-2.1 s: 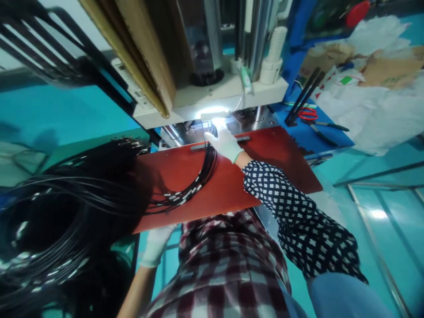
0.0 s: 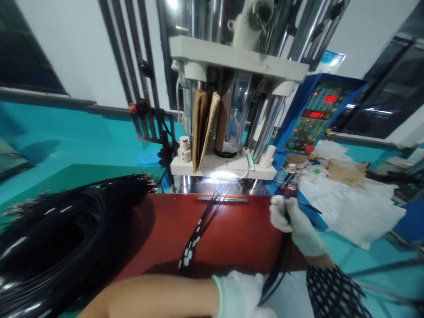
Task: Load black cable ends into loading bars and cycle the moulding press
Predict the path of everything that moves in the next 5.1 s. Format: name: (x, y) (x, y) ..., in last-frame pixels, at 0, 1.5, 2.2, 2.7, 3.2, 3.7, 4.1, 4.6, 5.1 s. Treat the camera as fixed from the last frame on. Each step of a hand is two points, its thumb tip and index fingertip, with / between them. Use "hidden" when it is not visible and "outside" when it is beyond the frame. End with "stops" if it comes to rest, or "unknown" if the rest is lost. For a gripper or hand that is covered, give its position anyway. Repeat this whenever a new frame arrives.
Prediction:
dark metal loading bar: (223, 201) (211, 200) (211, 205) (217, 208) stops
bunch of black cables with metal plugs: (280, 265) (258, 302) (246, 278) (246, 283) (244, 275) (243, 275) (244, 281) (243, 273) (249, 272)
left hand: (272, 309)/(259, 288) (200, 205)/(197, 204) (205, 206)/(204, 224) (215, 208)/(216, 218) (216, 209)/(215, 221) (215, 211)/(215, 224) (217, 213)/(214, 222) (214, 209)/(212, 220) (215, 209)/(213, 221)

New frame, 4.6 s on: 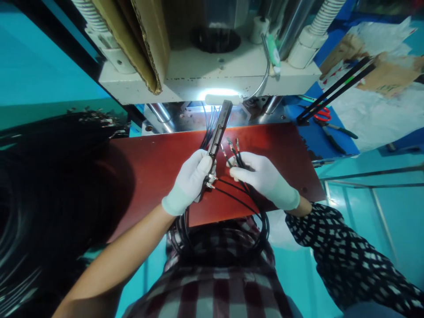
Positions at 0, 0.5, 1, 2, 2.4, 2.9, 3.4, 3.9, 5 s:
dark metal loading bar: (214, 150) (216, 151) (213, 151) (215, 152) (222, 154) (222, 156) (222, 157) (223, 157) (225, 159)
bunch of black cables with metal plugs: (262, 237) (271, 235) (269, 249) (258, 237) (259, 237) (260, 234) (260, 235) (259, 239) (263, 238)
left hand: (212, 156)/(212, 169) (213, 156)/(213, 169) (210, 154)/(212, 169) (212, 157)/(211, 172) (218, 162)/(214, 174) (219, 163)/(214, 176) (218, 162)/(217, 174) (222, 167)/(218, 176) (222, 165)/(218, 178)
right hand: (230, 170)/(232, 171) (264, 131)/(244, 140) (303, 106)/(265, 130) (215, 171)/(223, 182) (228, 170)/(228, 176) (232, 172)/(228, 172) (223, 167)/(229, 175) (222, 172)/(230, 178) (248, 163)/(256, 179)

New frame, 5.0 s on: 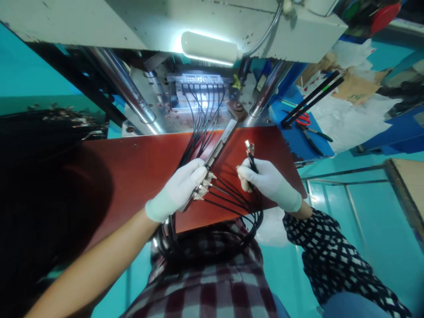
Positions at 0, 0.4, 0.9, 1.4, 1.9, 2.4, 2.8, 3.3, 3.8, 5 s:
left hand: (208, 168)/(204, 181) (209, 171)/(206, 182) (194, 168)/(198, 186) (208, 171)/(205, 183) (211, 175)/(202, 184) (211, 173)/(205, 184) (210, 172)/(203, 182) (205, 168)/(204, 179) stops
right hand: (234, 165)/(242, 180) (229, 177)/(229, 187) (241, 168)/(244, 174) (232, 160)/(227, 170) (218, 171)/(221, 182) (219, 170)/(222, 181) (223, 161)/(225, 171) (228, 157)/(229, 158) (222, 157)/(228, 167) (230, 150)/(231, 163)

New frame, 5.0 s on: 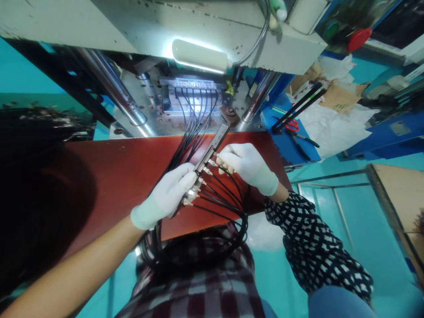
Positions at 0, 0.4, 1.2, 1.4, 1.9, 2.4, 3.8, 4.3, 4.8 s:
dark metal loading bar: (203, 165) (202, 165) (201, 167) (202, 168) (201, 168) (203, 171) (196, 169) (191, 173) (191, 173)
bunch of black cables with metal plugs: (237, 240) (237, 238) (236, 239) (237, 240) (236, 238) (237, 238) (222, 246) (208, 251) (209, 251)
right hand: (222, 154)/(222, 168) (216, 157)/(218, 172) (227, 155)/(228, 161) (225, 156)/(229, 164) (227, 155)/(232, 163) (227, 157)/(233, 165) (208, 199)/(206, 199) (196, 206)/(191, 205) (199, 194)/(197, 195)

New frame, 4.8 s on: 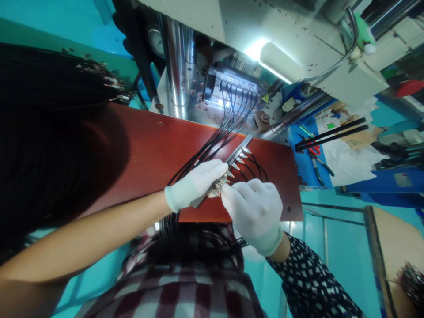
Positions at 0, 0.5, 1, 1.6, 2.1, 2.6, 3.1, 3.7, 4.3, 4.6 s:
dark metal loading bar: (226, 168) (227, 169) (227, 167) (227, 167) (228, 166) (231, 169) (231, 169) (233, 170) stops
bunch of black cables with metal plugs: (233, 246) (235, 247) (237, 246) (236, 247) (233, 247) (240, 244) (239, 242) (246, 236) stops
left hand: (231, 163)/(221, 179) (233, 166)/(221, 181) (231, 168)/(220, 181) (231, 168)/(219, 180) (231, 168)/(217, 180) (231, 170)/(220, 184) (232, 172)/(221, 185) (232, 175)/(223, 187) stops
right hand: (228, 190)/(225, 190) (225, 195)/(223, 192) (226, 189)/(228, 194) (225, 194)/(225, 193) (221, 197)/(223, 199) (235, 188)/(235, 195) (234, 187)/(234, 191) (242, 180)/(243, 184) (249, 175)/(251, 183) (255, 171)/(257, 174)

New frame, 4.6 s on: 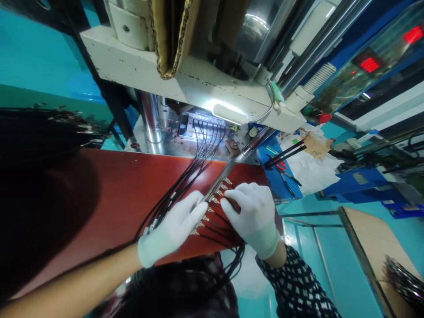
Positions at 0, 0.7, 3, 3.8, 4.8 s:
dark metal loading bar: (209, 118) (209, 118) hidden (192, 153) (191, 154)
bunch of black cables with white labels: (162, 205) (162, 205) (164, 202) (84, 221) hidden
bunch of black cables with metal plugs: (234, 263) (235, 265) (233, 230) stops

